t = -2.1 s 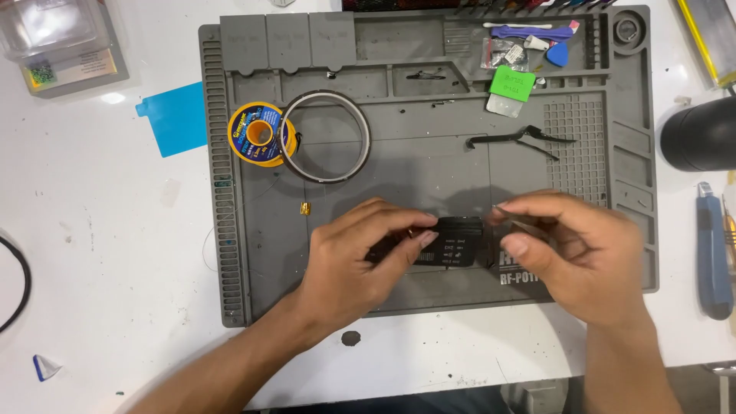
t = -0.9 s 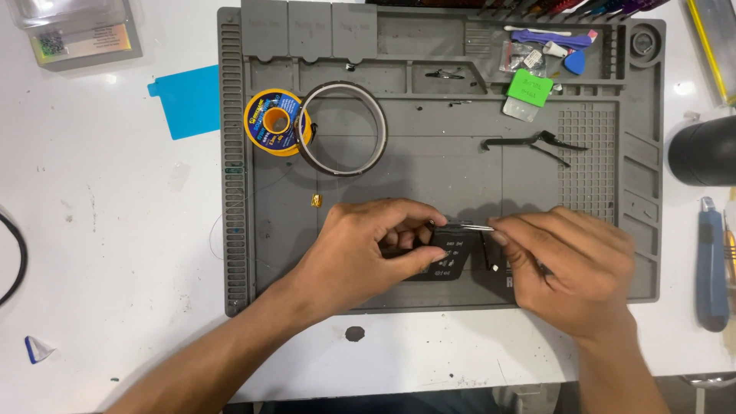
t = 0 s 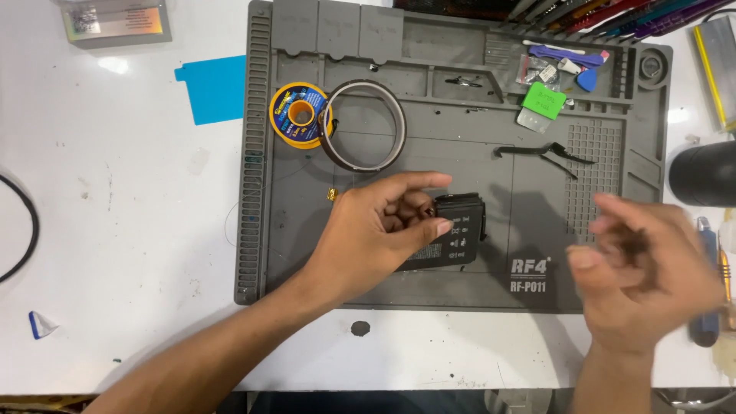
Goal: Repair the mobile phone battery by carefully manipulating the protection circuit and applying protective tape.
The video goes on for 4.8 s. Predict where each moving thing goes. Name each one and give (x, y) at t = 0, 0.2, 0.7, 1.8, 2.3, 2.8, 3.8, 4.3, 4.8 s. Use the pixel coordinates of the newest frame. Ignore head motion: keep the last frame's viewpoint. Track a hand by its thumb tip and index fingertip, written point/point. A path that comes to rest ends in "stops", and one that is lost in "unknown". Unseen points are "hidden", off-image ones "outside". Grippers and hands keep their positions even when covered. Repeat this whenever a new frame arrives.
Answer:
black L-shaped phone battery: (446, 238) (468, 243) (531, 235) (513, 256) (483, 275) (471, 263) (461, 263) stops
metal tweezers: (627, 245) (521, 242) (618, 233) (602, 244) (564, 252) (523, 256) (487, 264) (504, 258) (496, 253)
left hand: (446, 228)/(449, 183) (453, 233)/(451, 182) (470, 257)/(469, 196) (449, 234)/(442, 248) (460, 286)/(470, 275) (458, 249)/(455, 253) (452, 259)/(459, 254) (451, 248)/(456, 249) (444, 255)/(455, 251)
right hand: (580, 252)/(602, 203) (451, 274)/(515, 223) (521, 240)/(538, 233) (493, 261)/(512, 271) (521, 274)/(523, 227) (475, 255)/(474, 249) (464, 248)/(478, 252) (476, 246)/(475, 248) (475, 247)/(477, 243)

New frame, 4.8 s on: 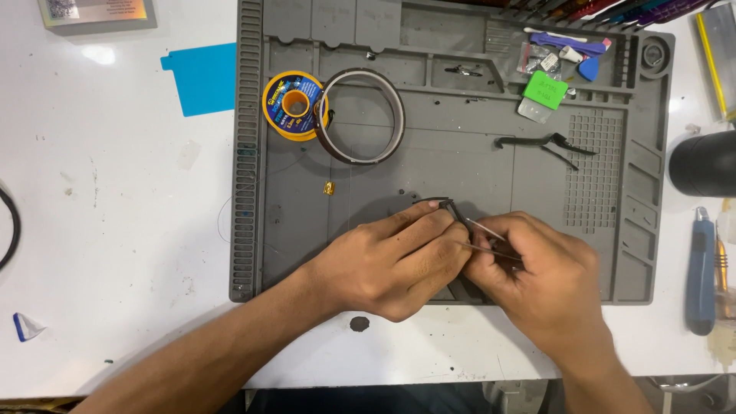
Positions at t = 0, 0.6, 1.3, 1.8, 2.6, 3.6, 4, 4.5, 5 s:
black L-shaped phone battery: (465, 259) (469, 258) (467, 260) (468, 260) (476, 279) (463, 274) (455, 280) (457, 276) (471, 275)
metal tweezers: (497, 245) (519, 246) (522, 247) (505, 263) (517, 274) (517, 254) (519, 263) (513, 252) (496, 257)
left hand: (446, 249)/(456, 244) (451, 231)/(456, 243) (450, 230)/(456, 246) (456, 236)/(449, 251) (456, 235)/(454, 243) (453, 231)/(438, 244) (451, 233)/(431, 250) (452, 232)/(437, 253) (461, 237)/(452, 252)
right hand: (476, 239)/(478, 235) (485, 248)/(482, 232) (473, 251)/(481, 238) (475, 250)/(477, 238) (475, 254)/(478, 242) (470, 247)/(471, 238) (477, 241)/(474, 240) (523, 254)/(517, 230) (507, 259)/(506, 242)

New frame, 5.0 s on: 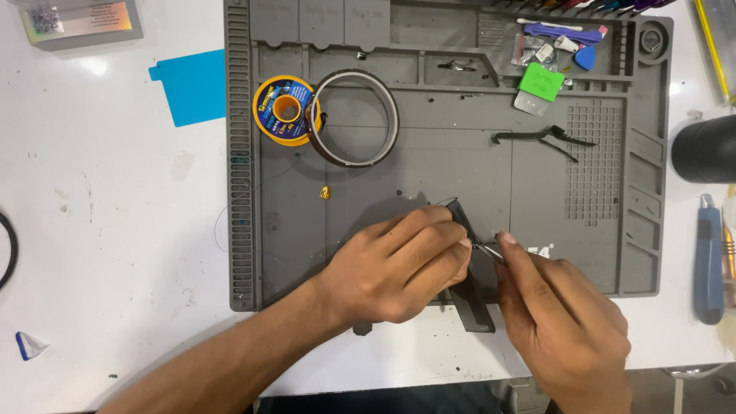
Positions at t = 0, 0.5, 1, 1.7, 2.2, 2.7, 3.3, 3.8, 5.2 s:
black L-shaped phone battery: (471, 276) (477, 265) (480, 258) (473, 250) (460, 245) (458, 249) (459, 249) (461, 254) (458, 263)
metal tweezers: (497, 255) (492, 250) (492, 246) (494, 255) (497, 250) (531, 249) (493, 265) (496, 272) (509, 292)
left hand: (460, 239)/(452, 253) (465, 243)/(451, 261) (466, 239)/(457, 255) (459, 242)/(455, 262) (465, 259)/(461, 241) (462, 257)/(465, 241) (465, 262)/(472, 246) (438, 259)/(466, 251) (456, 268)/(455, 262)
right hand: (509, 258)/(507, 241) (508, 252)/(507, 239) (504, 251)/(507, 242) (529, 229)/(506, 248) (505, 254)/(509, 250) (534, 256)/(536, 243) (499, 269)/(504, 258) (504, 266)/(504, 261) (489, 284)/(487, 270)

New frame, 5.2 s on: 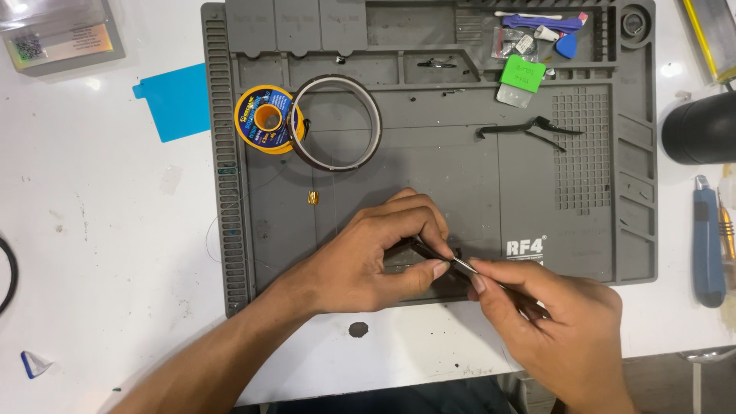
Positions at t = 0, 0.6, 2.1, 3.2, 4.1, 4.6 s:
black L-shaped phone battery: (446, 262) (452, 263) (471, 253) (471, 251) (478, 243) (481, 246)
metal tweezers: (500, 287) (505, 277) (494, 277) (492, 271) (560, 292) (557, 311)
left hand: (444, 267)/(443, 261) (451, 273)/(463, 254) (449, 254)/(464, 264) (461, 259)/(460, 255) (458, 295)/(472, 289) (455, 314)/(473, 308)
right hand: (481, 281)/(478, 266) (508, 273)/(512, 262) (502, 276)/(501, 269) (506, 280)/(503, 270) (586, 310)/(573, 276) (560, 324)/(557, 291)

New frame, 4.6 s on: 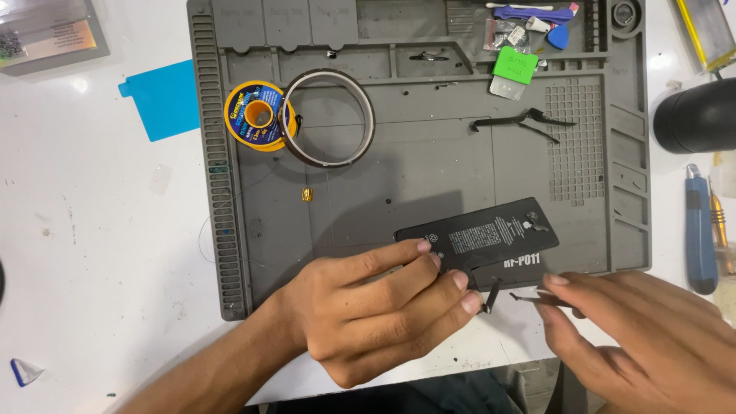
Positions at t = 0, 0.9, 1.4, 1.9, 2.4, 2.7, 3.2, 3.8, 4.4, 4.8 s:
black L-shaped phone battery: (474, 238) (472, 229) (474, 241) (463, 238) (463, 237) (465, 234) (464, 235) (478, 237) (519, 240) (498, 217)
metal tweezers: (552, 301) hidden hidden (505, 271) (494, 260) (483, 267) (484, 269) (532, 246) (609, 297) (541, 308)
left hand: (449, 308)/(468, 300) (445, 290)/(468, 282) (442, 274)/(462, 266) (458, 257)/(454, 239) (456, 255)/(456, 235) (457, 249)/(470, 246) (460, 256)/(466, 262) (459, 274)/(454, 265) (452, 277)/(473, 231) (452, 265)/(463, 238)
right hand: (555, 314)/(551, 282) (492, 304)/(496, 311) (499, 315)/(459, 293) (511, 298)/(500, 264) (478, 267)/(497, 248) (472, 264)/(485, 257) (487, 257)/(488, 258) (489, 238)/(507, 212) (602, 247)/(594, 269) (485, 289)/(530, 242)

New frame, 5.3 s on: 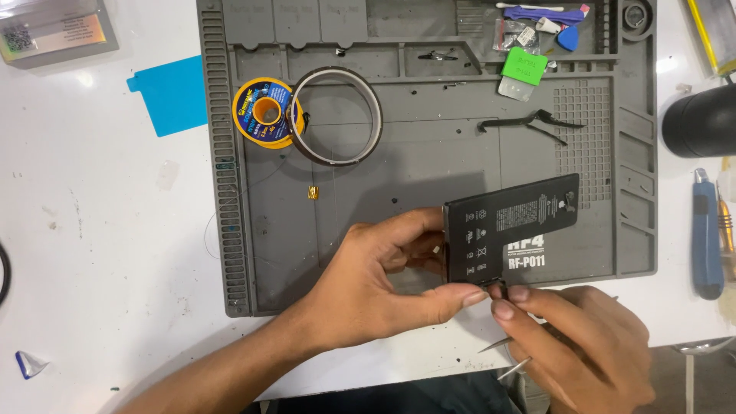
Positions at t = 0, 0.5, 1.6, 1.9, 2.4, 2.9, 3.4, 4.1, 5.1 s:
black L-shaped phone battery: (506, 219) (531, 230) (536, 242) (538, 245) (524, 237) (539, 254) (544, 261) (545, 262) (548, 268)
metal tweezers: (515, 354) (544, 356) (554, 292) (537, 286) (527, 297) (523, 314) (521, 318) stops
left hand: (476, 298)/(478, 233) (474, 298)/(480, 240) (472, 296)/(487, 235) (472, 295)/(493, 239) (470, 281)/(481, 235) (471, 295)/(486, 241) (472, 298)/(484, 244) (472, 297)/(485, 244) (470, 300)/(477, 244)
right hand: (510, 304)/(500, 303) (511, 297)/(524, 297) (553, 298)/(542, 270) (543, 282)/(537, 266) (522, 302)/(518, 281) (533, 312)/(526, 295) (531, 316)/(527, 302) (525, 313)/(526, 306) (525, 311)/(524, 303)

